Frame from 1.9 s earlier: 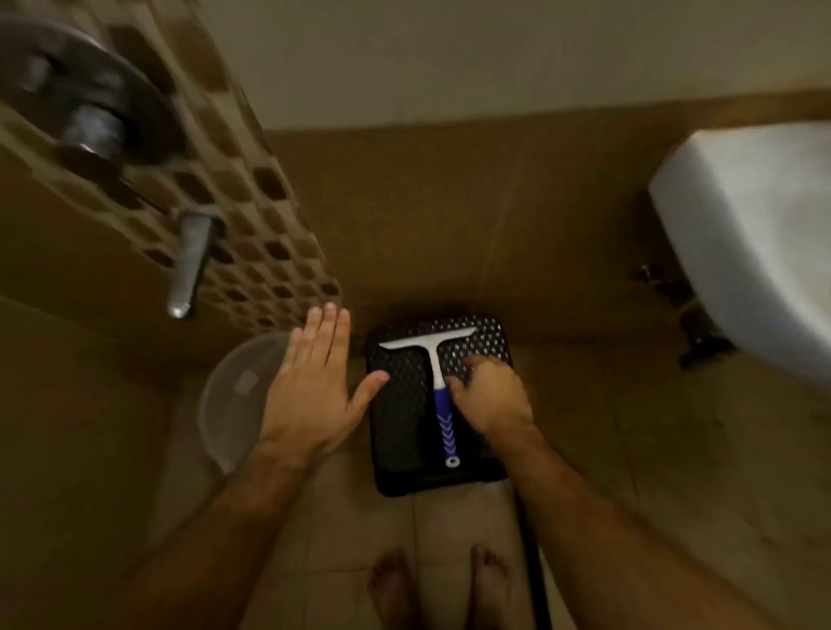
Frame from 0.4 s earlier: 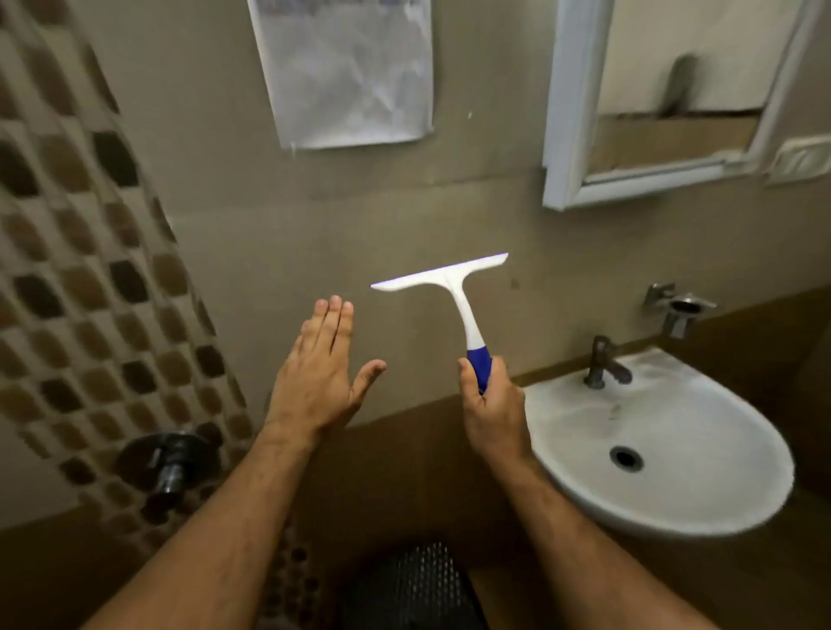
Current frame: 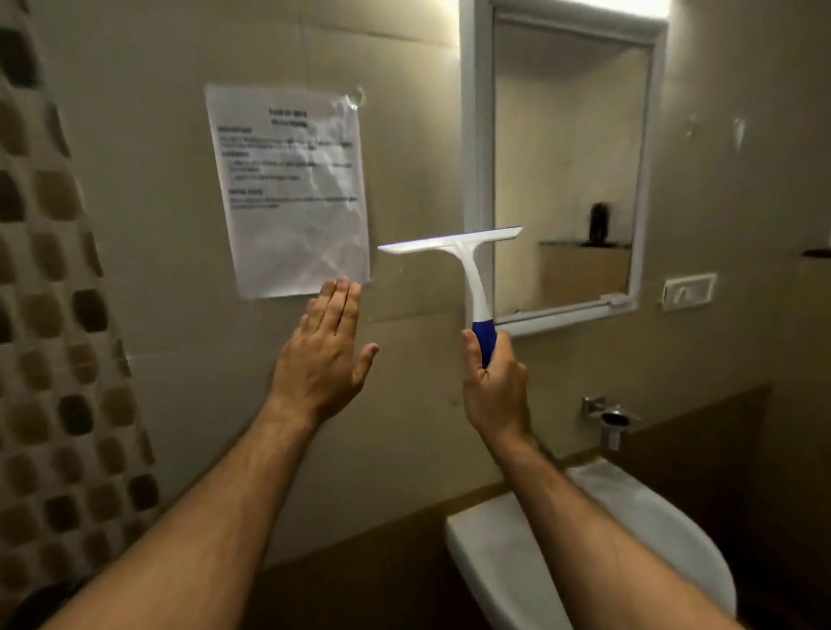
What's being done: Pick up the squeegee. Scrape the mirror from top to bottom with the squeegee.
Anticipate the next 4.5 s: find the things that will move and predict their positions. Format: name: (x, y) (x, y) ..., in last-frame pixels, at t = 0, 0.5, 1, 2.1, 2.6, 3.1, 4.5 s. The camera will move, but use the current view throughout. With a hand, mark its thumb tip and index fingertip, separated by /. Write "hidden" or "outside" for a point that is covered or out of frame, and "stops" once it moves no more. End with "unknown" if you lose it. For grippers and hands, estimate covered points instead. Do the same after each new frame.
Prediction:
white squeegee with blue handle: (479, 301) (580, 180) (587, 101) (587, 111) (588, 114) (579, 144) (590, 138)
left hand: (370, 345)/(348, 287) (452, 192)/(447, 144) (482, 113)/(468, 78) (474, 127)/(465, 93) (474, 127)/(465, 96) (476, 129)/(467, 97) (476, 169)/(465, 142)
right hand: (468, 334)/(472, 347) (573, 203)/(556, 230) (587, 114)/(568, 134) (585, 120)/(570, 141) (584, 125)/(569, 145) (575, 158)/(563, 174) (586, 147)/(573, 165)

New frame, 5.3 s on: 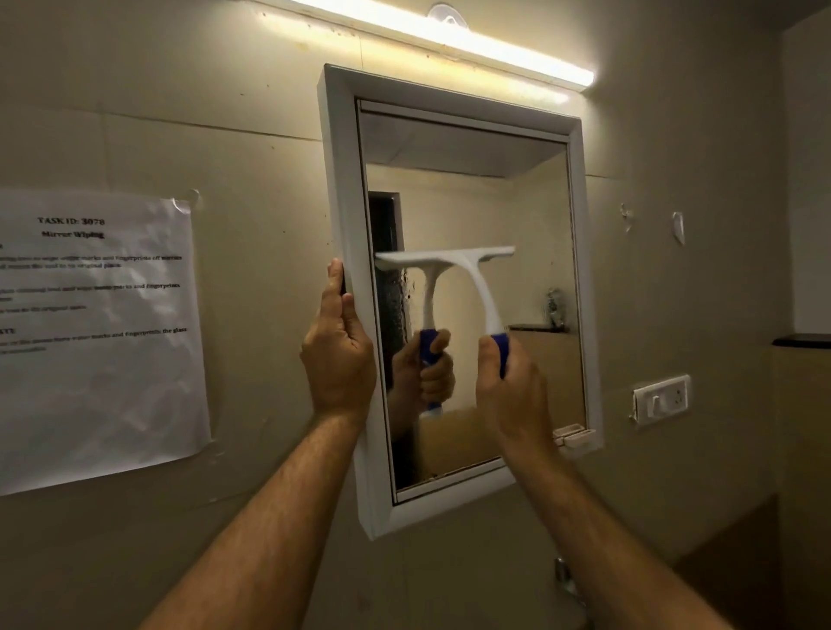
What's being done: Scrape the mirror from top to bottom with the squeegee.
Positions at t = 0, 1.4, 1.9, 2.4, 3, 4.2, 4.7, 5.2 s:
white squeegee with blue handle: (493, 317) (497, 331) (495, 365) (493, 398) (496, 392) (496, 393) (499, 415) (506, 441)
left hand: (346, 298)/(328, 262) (347, 303)/(332, 286) (347, 304)/(333, 288) (346, 305)/(334, 288) (347, 305)/(336, 286) (348, 307)/(336, 288) (346, 306)/(336, 289) (349, 320)/(337, 300)
right hand: (487, 337)/(480, 351) (494, 347)/(479, 369) (501, 381)/(481, 408) (498, 417)/(478, 443) (496, 410)/(479, 436) (495, 413)/(478, 440) (498, 436)/(485, 462) (509, 462)/(492, 484)

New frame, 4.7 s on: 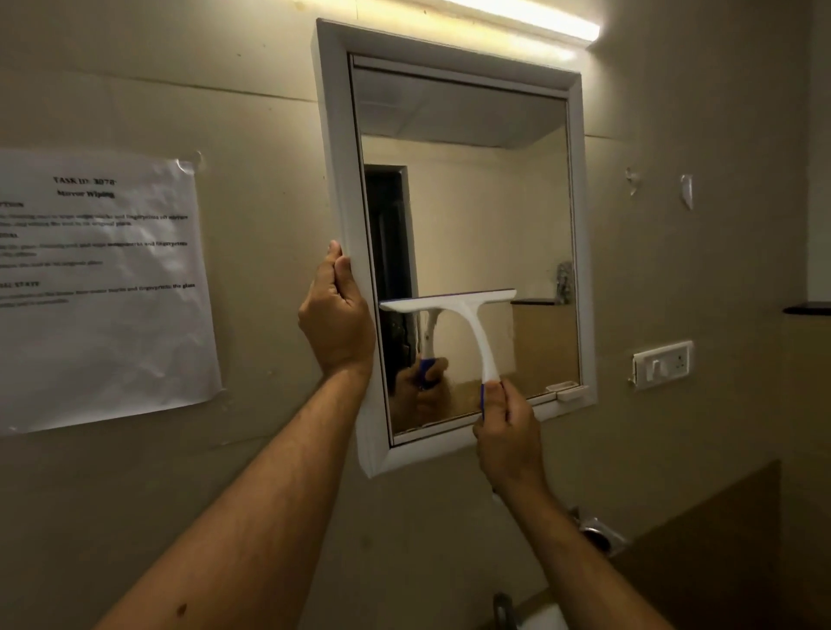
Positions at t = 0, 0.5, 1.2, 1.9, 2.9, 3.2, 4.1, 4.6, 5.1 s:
white squeegee with blue handle: (488, 362) (495, 386) (496, 365) (498, 338) (494, 407) (495, 366) (498, 418) (496, 448) (491, 448)
left hand: (342, 259)/(332, 244) (345, 271)/(333, 254) (343, 273)/(330, 255) (344, 273)/(331, 256) (344, 275)/(331, 258) (343, 283)/(332, 264) (346, 290)/(332, 268) stops
right hand: (487, 381)/(474, 406) (497, 405)/(482, 426) (497, 384)/(482, 406) (499, 355)/(482, 382) (499, 432)/(486, 453) (498, 383)/(481, 408) (502, 440)/(486, 463) (501, 471)/(487, 498) (494, 472)/(480, 496)

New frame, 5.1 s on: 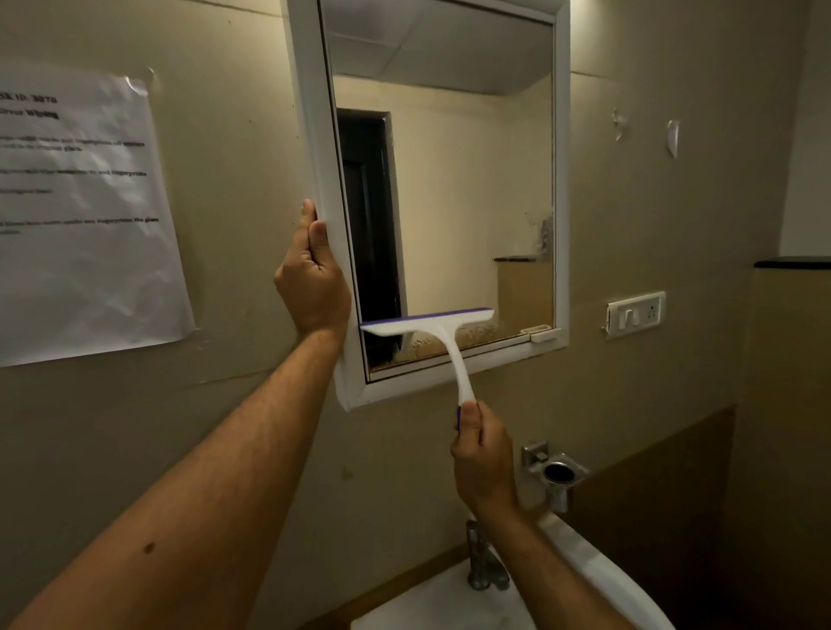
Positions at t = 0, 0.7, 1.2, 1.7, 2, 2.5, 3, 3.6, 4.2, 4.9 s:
white squeegee with blue handle: (464, 382) (468, 399) (474, 397) (467, 366) (472, 367) (470, 375) (470, 400) (468, 404) (479, 401) (470, 336)
right hand: (466, 403)/(451, 425) (473, 424)/(461, 447) (477, 421)/(465, 445) (470, 389)/(456, 411) (476, 389)/(462, 410) (474, 395)/(462, 419) (475, 424)/(465, 448) (476, 430)/(460, 452) (486, 423)/(473, 448) (474, 354)/(457, 379)

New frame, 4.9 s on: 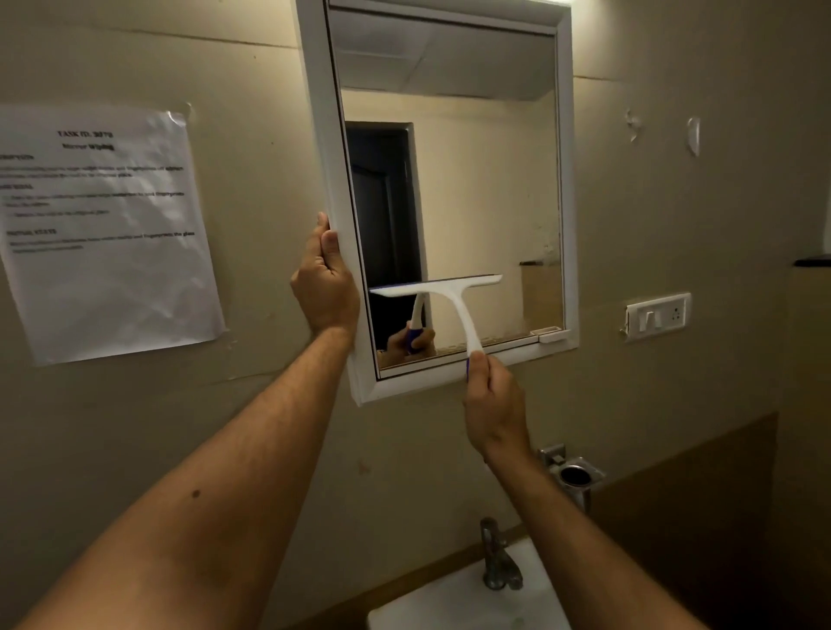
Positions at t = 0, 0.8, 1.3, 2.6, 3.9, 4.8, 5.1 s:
white squeegee with blue handle: (471, 335) (465, 355) (468, 373) (473, 414) (486, 133) (515, 163) (523, 93)
left hand: (326, 231)/(317, 214) (329, 232)/(317, 215) (327, 233)/(318, 215) (327, 235)/(318, 220) (316, 149)/(302, 108) stops
right hand: (475, 353)/(460, 376) (469, 374)/(455, 395) (471, 394)/(457, 417) (479, 435)/(468, 464) (495, 138)/(479, 158) (526, 187)/(514, 184) (537, 114)/(526, 113)

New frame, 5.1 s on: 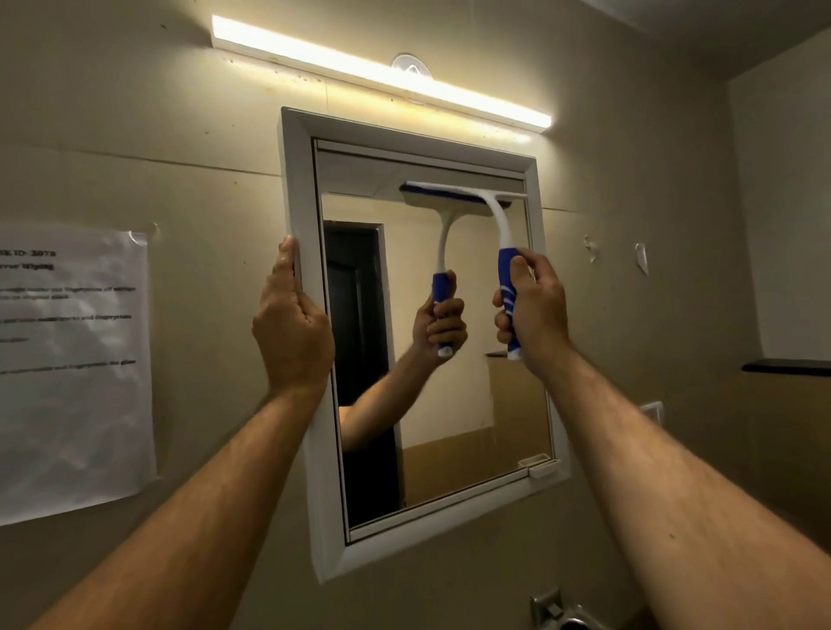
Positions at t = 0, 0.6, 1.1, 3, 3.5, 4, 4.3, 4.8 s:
white squeegee with blue handle: (505, 235) (510, 228) (520, 221) (530, 329) (532, 339) (534, 355) (539, 410) (537, 423)
left hand: (293, 279)/(283, 237) (302, 273)/(288, 239) (290, 278)/(282, 238) (473, 359)/(486, 356) unknown
right hand: (520, 256)/(508, 252) (530, 243)/(513, 245) (540, 238)/(526, 239) (548, 348)/(529, 348) (551, 360)/(531, 363) (554, 374)/(532, 377) (559, 435)/(537, 433) (550, 446)/(530, 464)

